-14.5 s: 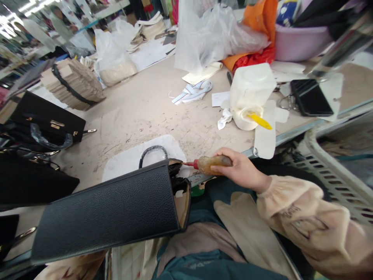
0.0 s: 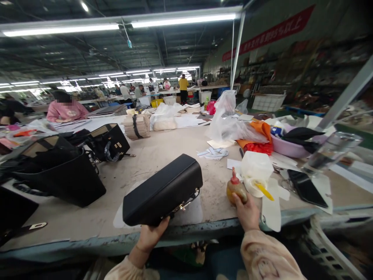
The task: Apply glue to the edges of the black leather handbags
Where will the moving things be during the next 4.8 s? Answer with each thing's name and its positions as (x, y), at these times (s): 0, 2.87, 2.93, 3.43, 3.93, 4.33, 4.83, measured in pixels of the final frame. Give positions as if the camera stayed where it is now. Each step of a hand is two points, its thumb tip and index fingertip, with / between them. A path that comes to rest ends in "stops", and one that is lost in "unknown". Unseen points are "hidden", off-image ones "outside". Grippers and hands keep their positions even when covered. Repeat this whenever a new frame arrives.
black leather handbag: (163, 191) (182, 184) (182, 185) (176, 180) (177, 178) (182, 178) (189, 174)
left hand: (167, 216)/(165, 207) (153, 248)/(156, 249) (158, 263)/(161, 261) (170, 250)/(179, 249) (179, 245)/(192, 242) (152, 228)/(152, 221) (168, 238)/(170, 234)
right hand: (235, 194)/(238, 193) (186, 201)/(186, 191) (185, 202)/(183, 193) (181, 207)/(177, 197) (177, 211)/(170, 206) (192, 204)/(189, 204) (192, 198)/(195, 185)

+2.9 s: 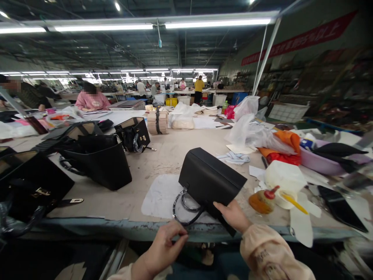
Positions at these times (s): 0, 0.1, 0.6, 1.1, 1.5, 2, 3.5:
black leather handbag: (210, 184) (210, 184) (203, 179) (203, 177) (211, 178) (224, 175) (216, 178)
left hand: (186, 239)/(188, 240) (193, 253)/(196, 252) (201, 244)/(211, 245) (215, 241)/(226, 240) (184, 221)/(183, 214) (203, 232)/(202, 229) (193, 187)/(192, 185)
right hand: (215, 200)/(213, 191) (214, 201)/(210, 192) (208, 205)/(204, 195) (203, 209)/(197, 203) (221, 204)/(218, 203) (228, 198)/(229, 186) (225, 201)/(228, 188)

